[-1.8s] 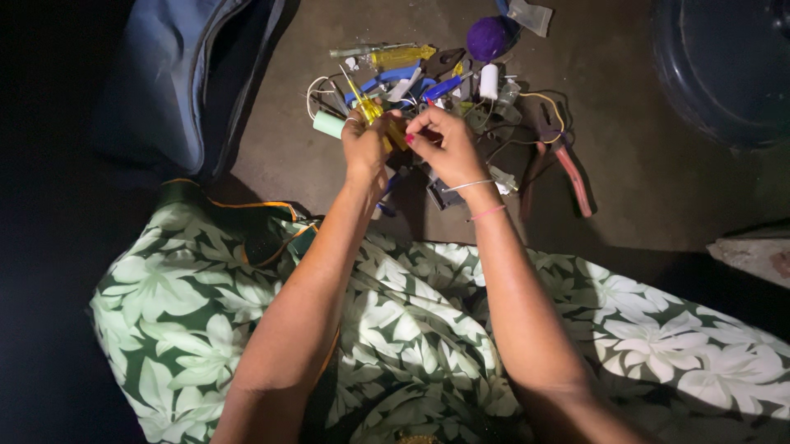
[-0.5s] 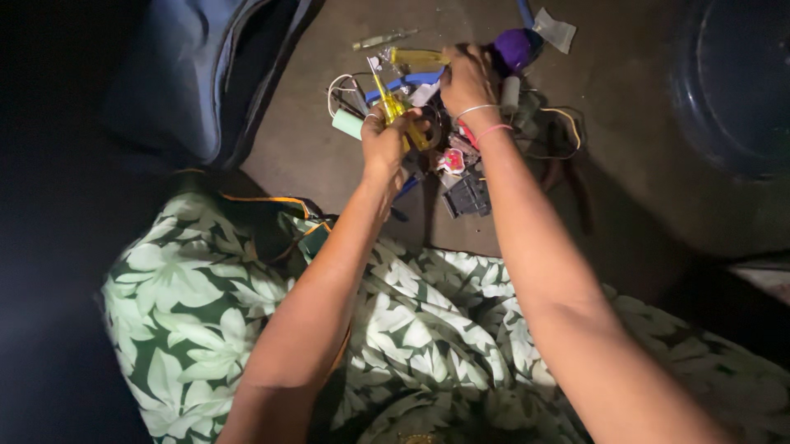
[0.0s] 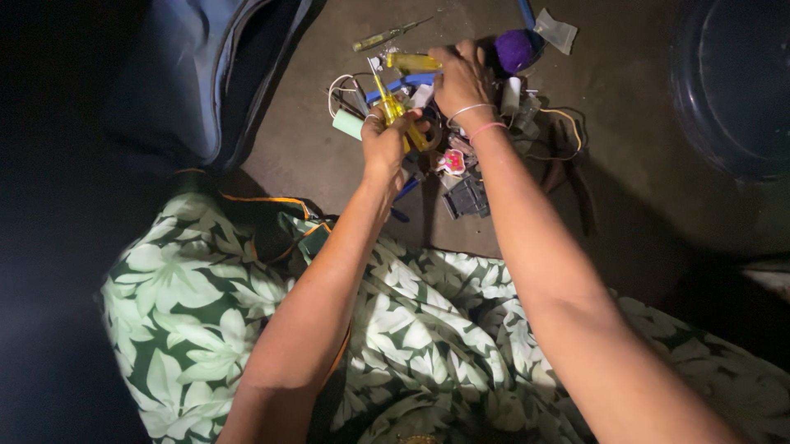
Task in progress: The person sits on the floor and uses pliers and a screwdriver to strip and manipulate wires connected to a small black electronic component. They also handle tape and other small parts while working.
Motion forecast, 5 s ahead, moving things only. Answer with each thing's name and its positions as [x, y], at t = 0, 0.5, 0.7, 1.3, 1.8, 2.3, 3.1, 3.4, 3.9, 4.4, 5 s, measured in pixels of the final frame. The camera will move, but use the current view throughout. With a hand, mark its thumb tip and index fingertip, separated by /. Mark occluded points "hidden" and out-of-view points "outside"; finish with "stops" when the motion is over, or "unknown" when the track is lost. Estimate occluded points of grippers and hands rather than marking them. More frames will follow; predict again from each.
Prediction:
slim yellow screwdrivers: [394, 110] [391, 108] [392, 106] [398, 108] [413, 110] [404, 111] [386, 112] [383, 112] [377, 111] [375, 108] [379, 103]
thick yellow screwdriver: [415, 62] [436, 77] [448, 83] [453, 112] [443, 122] [424, 126] [410, 118] [410, 118] [403, 116] [397, 105] [395, 108]
clear greenish tester screwdriver: [385, 36] [385, 36] [385, 36] [385, 36] [385, 36] [385, 36] [385, 36] [381, 41] [393, 68] [410, 74] [435, 83]
left hand: [410, 113]/[405, 102] [410, 114]/[404, 99] [409, 115]/[404, 101] [411, 115]/[410, 106] [435, 118]/[428, 104] [429, 126]/[419, 109] [415, 112]/[406, 101] [410, 106]/[402, 99] [403, 105]/[392, 99] [416, 102]/[388, 89] [391, 107]/[395, 103]
right hand: [441, 80]/[433, 54] [451, 90]/[452, 72] [462, 97]/[464, 76] [461, 97]/[460, 91] [443, 103]/[445, 84] [440, 106]/[434, 94] [401, 53]/[400, 19] [387, 68]/[377, 28] [398, 76]/[386, 50] [406, 93]/[403, 70] [424, 90]/[424, 79]

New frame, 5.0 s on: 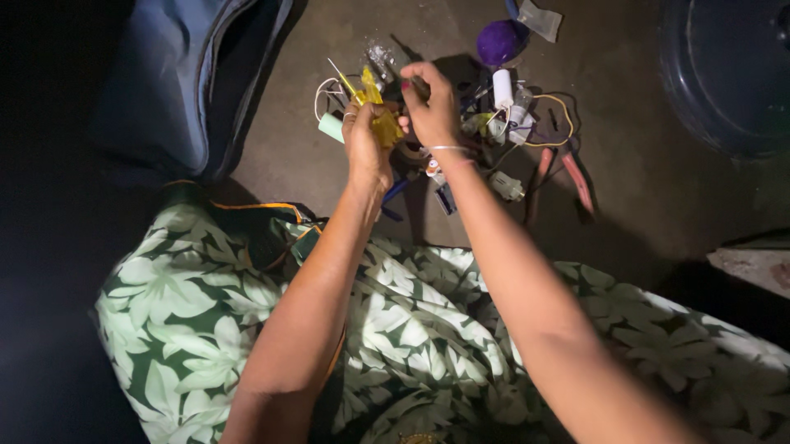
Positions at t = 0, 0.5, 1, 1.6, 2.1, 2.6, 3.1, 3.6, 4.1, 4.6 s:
clear greenish tester screwdriver: [413, 76] [412, 97] [416, 128] [407, 129] [406, 135] [405, 141] [402, 141] [401, 143] [410, 144] [396, 134]
pale pink capacitor: hidden hidden hidden hidden hidden [430, 136] [430, 136] [430, 136] [410, 105] [398, 88]
left hand: [375, 104]/[378, 100] [397, 118]/[390, 104] [397, 115]/[391, 103] [403, 118]/[395, 103] [396, 120]/[388, 104] [394, 121]/[389, 109] [388, 119]/[382, 108] [385, 120]/[380, 106] [388, 124]/[388, 112] [381, 112]/[370, 99]
right hand: [407, 85]/[406, 75] [430, 129]/[421, 116] [417, 145]/[409, 126] [418, 146]/[413, 136] [414, 150]/[432, 102] [470, 130]/[481, 93] [482, 144]/[474, 126] [452, 161]/[435, 161] [446, 145]/[434, 105] [470, 133]/[462, 98]

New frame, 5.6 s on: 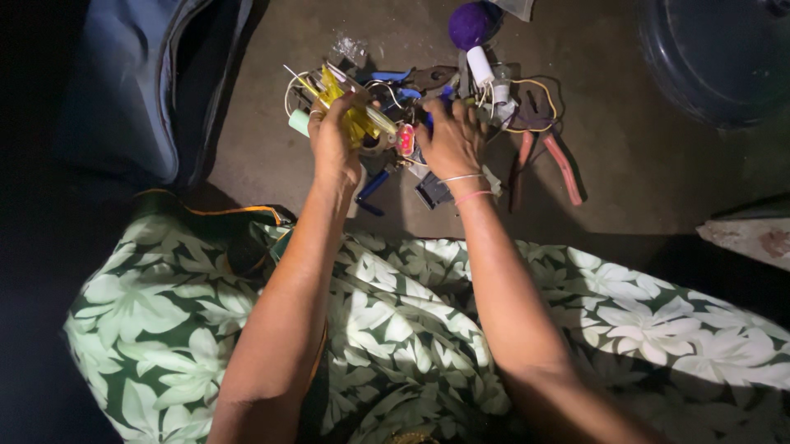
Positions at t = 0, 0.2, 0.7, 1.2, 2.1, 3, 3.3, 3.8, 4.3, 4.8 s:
slim yellow screwdrivers: [330, 102] [331, 102] [337, 97] [339, 102] [339, 109] [343, 107] [368, 121] [372, 106] [379, 99] [383, 99]
thick yellow screwdriver: [348, 107] [348, 105] [353, 100] [355, 102] [356, 113] [352, 110] [358, 101] [380, 115] [386, 106] [396, 97]
clear greenish tester screwdriver: [375, 116] [375, 116] [387, 115] [389, 116] [388, 127] [394, 129] hidden hidden hidden hidden
blue screwdriver: [442, 97] [441, 98] [436, 110] [425, 99] [390, 113] [380, 140] [395, 141] [399, 127] [406, 124] hidden
left hand: [346, 96]/[347, 86] [348, 96]/[347, 85] [364, 103]/[354, 79] [363, 111]/[361, 89] [368, 114]/[365, 100] [378, 110]/[374, 97] [372, 98]/[380, 95] [372, 93]/[389, 96] [392, 105]/[393, 90] [394, 106]/[392, 83]
right hand: [420, 129]/[428, 106] [427, 126]/[437, 117] [430, 127]/[443, 106] [431, 116]/[433, 109] [401, 127]/[398, 119] [398, 118]/[398, 107] [389, 121]/[395, 99] [386, 139]/[395, 105] [395, 136]/[392, 97] [406, 124]/[397, 104]

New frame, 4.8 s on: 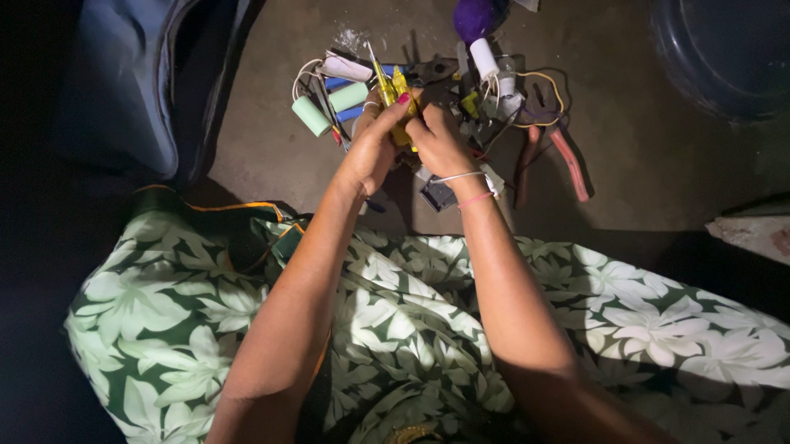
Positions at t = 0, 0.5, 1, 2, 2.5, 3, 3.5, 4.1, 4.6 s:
slim yellow screwdrivers: [389, 94] [396, 97] [400, 95] [412, 98] [417, 96] [434, 94] [476, 72] [541, 31] [560, 42]
thick yellow screwdriver: [402, 92] [409, 90] [413, 95] [423, 97] [428, 97] [445, 93] [488, 72] [553, 28] [588, 26]
left hand: [400, 101]/[399, 78] [394, 94]/[402, 75] [381, 89]/[413, 84] [379, 89]/[415, 77] [381, 90]/[420, 75] [393, 95]/[417, 73] [401, 105]/[413, 79] [406, 103]/[413, 80] [434, 85]/[438, 62]
right hand: [412, 119]/[403, 99] [417, 111]/[408, 92] [405, 120]/[410, 90] [411, 118]/[416, 86] [414, 123]/[424, 84] [425, 117]/[438, 76] [465, 92]/[483, 62] [530, 57]/[567, 13] [567, 56]/[607, 8]

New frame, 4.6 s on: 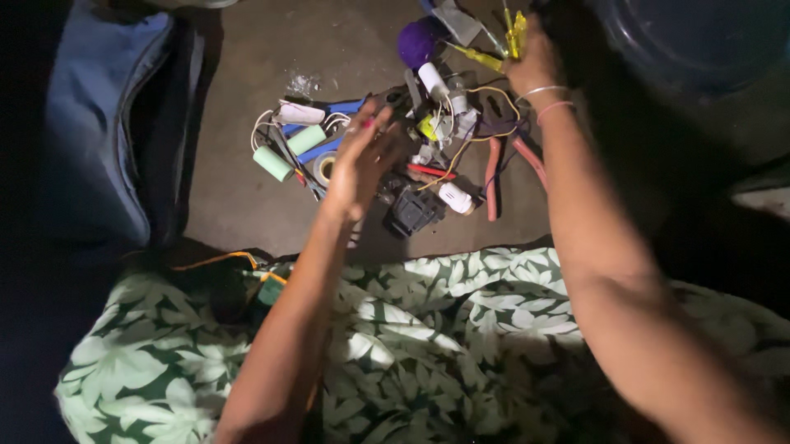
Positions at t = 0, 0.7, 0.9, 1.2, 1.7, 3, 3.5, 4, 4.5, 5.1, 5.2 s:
slim yellow screwdrivers: [499, 53] [480, 63] [487, 58] [521, 45] [516, 51] [511, 96] stops
thick yellow screwdriver: [520, 33] [524, 42] [525, 45] [527, 48] [526, 53] [500, 105] stops
black electronic component: [413, 211] [413, 211] [413, 211] [413, 211] [413, 211] [413, 211] [413, 211] [388, 231] [360, 223] [358, 198] [357, 196]
white plastic plug: [456, 197] [456, 197] [456, 197] [456, 197] [456, 197] [456, 197] [456, 197] [424, 220] [390, 244] [381, 215] [381, 212]
thin red stick: [431, 171] [431, 171] [431, 171] [431, 171] [431, 171] [431, 171] [431, 171] [403, 190] [377, 199] [366, 161] [365, 160]
left hand: [368, 127]/[374, 103] [488, 28]/[477, 17] [493, 29]/[480, 21] [486, 39]/[474, 28] [484, 50]/[473, 37] [359, 194]/[354, 173] [361, 230]/[351, 202] [380, 242]/[373, 231] [356, 246]/[348, 232] [339, 218]/[339, 208] [341, 221]/[339, 205]
right hand: [506, 65]/[531, 15] [508, 46]/[505, 26] [515, 28]/[511, 34] [528, 72]/[539, 38] [528, 78]/[543, 40] [482, 132]/[495, 117] [451, 181]/[466, 149] [422, 239]/[420, 207] [383, 247]/[379, 213] [379, 213]/[377, 180] [382, 209]/[377, 179]

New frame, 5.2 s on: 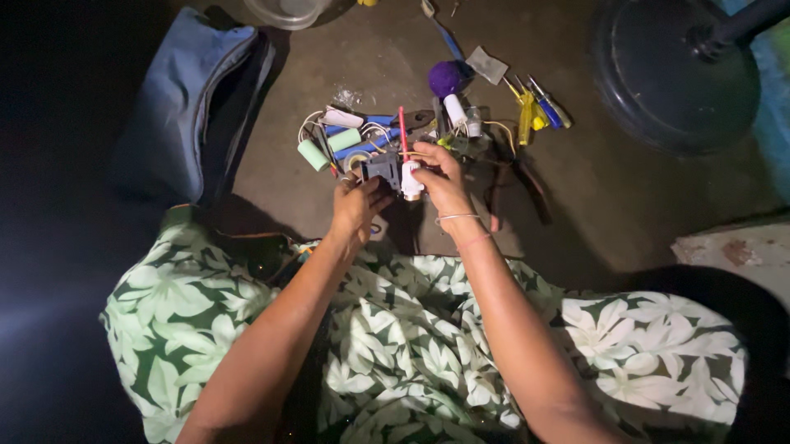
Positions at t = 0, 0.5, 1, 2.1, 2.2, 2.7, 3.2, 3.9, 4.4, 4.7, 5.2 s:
black electronic component: [384, 171] [381, 159] [383, 160] [398, 178] [398, 178] [407, 151] [412, 150] stops
left hand: [374, 181]/[374, 168] [381, 184]/[374, 166] [380, 191]/[373, 168] [401, 194]/[403, 170] [402, 197]/[404, 172] [409, 201]/[409, 173] [402, 198]/[402, 170] [357, 199]/[337, 177] [362, 197]/[347, 185] [362, 199]/[349, 183] [368, 192]/[371, 185]
right hand: [414, 173]/[414, 147] [408, 178]/[402, 151] [408, 179]/[406, 153] [399, 169]/[403, 165] [401, 167]/[405, 161] [409, 165]/[413, 161] [420, 162]/[426, 148] [412, 166]/[409, 147] [386, 201]/[369, 182] [368, 210]/[360, 183] [389, 200]/[369, 179]

